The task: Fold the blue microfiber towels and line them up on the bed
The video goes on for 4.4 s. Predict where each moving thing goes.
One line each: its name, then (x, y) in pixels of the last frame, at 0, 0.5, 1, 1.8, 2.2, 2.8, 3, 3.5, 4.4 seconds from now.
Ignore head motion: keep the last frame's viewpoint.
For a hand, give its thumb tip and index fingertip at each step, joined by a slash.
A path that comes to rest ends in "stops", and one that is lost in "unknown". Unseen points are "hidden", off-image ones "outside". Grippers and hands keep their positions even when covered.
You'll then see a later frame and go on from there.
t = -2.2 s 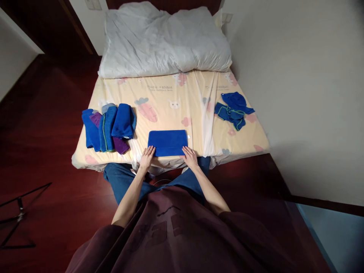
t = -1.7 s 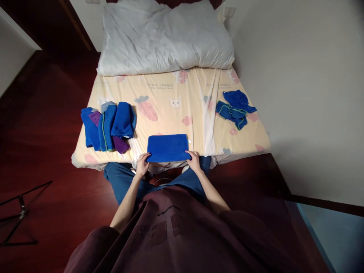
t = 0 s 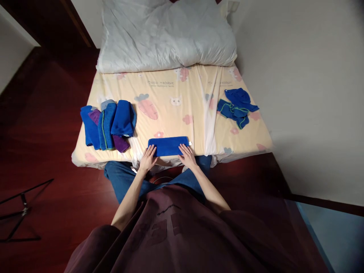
left hand: (158, 157)/(157, 147) (152, 157)/(156, 146) (149, 160)/(155, 150) (148, 149)/(147, 146) (149, 148)/(148, 146) (166, 149)/(165, 140) (164, 150)/(161, 141) (157, 147)/(159, 143) (156, 152)/(159, 144)
right hand: (179, 154)/(177, 146) (184, 154)/(182, 145) (190, 156)/(184, 148) (189, 147)/(189, 147) (188, 146)/(189, 146) (168, 149)/(166, 141) (171, 151)/(171, 142) (189, 150)/(193, 146) (177, 136)/(179, 135)

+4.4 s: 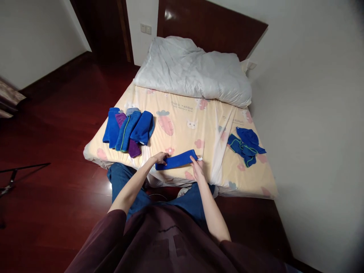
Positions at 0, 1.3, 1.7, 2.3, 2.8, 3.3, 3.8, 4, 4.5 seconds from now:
royal blue towel with white tag: (177, 160) (154, 137) (155, 131) (155, 131) (157, 129) (155, 128) (152, 130) stops
left hand: (165, 165)/(170, 158) (153, 148)/(152, 145) (138, 161)/(133, 156) (163, 178)/(165, 179) (160, 149)/(165, 149) (155, 150)/(157, 150) (165, 197)/(165, 198) (152, 191)/(153, 191) (148, 195)/(151, 195)
right hand: (191, 156)/(192, 155) (154, 133)/(156, 126) (172, 133)/(186, 116) (183, 192)/(182, 192) (198, 195)/(195, 194) (199, 195)/(196, 193) (199, 195)/(197, 194) (198, 195)/(197, 200) (198, 196)/(190, 197)

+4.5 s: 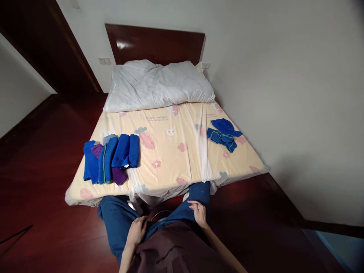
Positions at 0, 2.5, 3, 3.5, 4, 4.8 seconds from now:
blue towel with green trim: (222, 139) (209, 147) (176, 172) (169, 175) (151, 179) (167, 153)
left hand: (147, 220)/(150, 219) (111, 245)/(113, 243) (147, 200)/(147, 189) (133, 208)/(136, 202) (111, 189)/(114, 181) (113, 140)/(116, 138)
right hand: (194, 201)/(188, 205) (194, 157)/(190, 159) (148, 197)/(144, 201) (167, 189)/(159, 189) (193, 170)/(188, 167) (240, 146)/(235, 143)

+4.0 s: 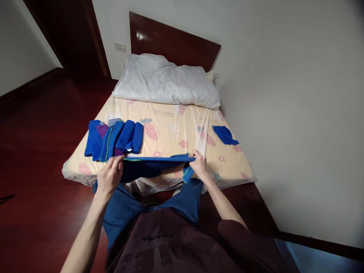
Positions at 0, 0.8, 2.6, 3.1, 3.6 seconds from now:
blue towel with green trim: (152, 165) (179, 145) (205, 126) (183, 149) (181, 155)
left hand: (121, 161)/(123, 156) (134, 116)/(134, 115) (160, 95)/(162, 99) (146, 162)/(149, 161) (145, 175)/(148, 173)
right hand: (194, 162)/(191, 158) (241, 146)/(237, 144) (263, 131)/(260, 130) (222, 171)/(218, 170) (218, 180)/(215, 178)

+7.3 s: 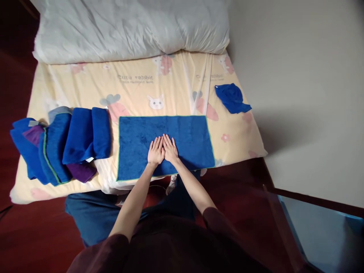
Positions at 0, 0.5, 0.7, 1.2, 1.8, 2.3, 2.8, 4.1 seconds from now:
left hand: (163, 148)/(163, 138) (131, 150)/(124, 139) (131, 150)/(124, 139) (161, 162)/(160, 151) (132, 169)/(126, 158) (126, 171)/(120, 161) (100, 218)/(103, 211) (95, 216)/(94, 209)
right hand: (162, 147)/(161, 136) (206, 140)/(209, 132) (206, 140)/(208, 132) (165, 157)/(166, 147) (198, 157)/(201, 148) (207, 157)/(210, 149) (178, 192)/(176, 189) (171, 172)/(171, 171)

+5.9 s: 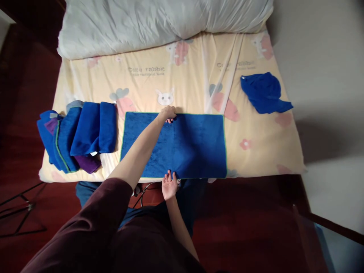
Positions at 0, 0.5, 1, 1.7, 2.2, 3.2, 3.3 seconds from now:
blue towel with green trim: (173, 145) (174, 145) (175, 145) (164, 148) (140, 131) (111, 142) (110, 151)
left hand: (175, 117)/(174, 120) (178, 115)/(174, 121) (177, 113)/(173, 113) (152, 84)/(150, 97) outside unknown
right hand: (173, 173)/(171, 173) (173, 174)/(171, 172) (173, 175)/(170, 173) (188, 192)/(181, 190) (315, 136)/(283, 155) unknown

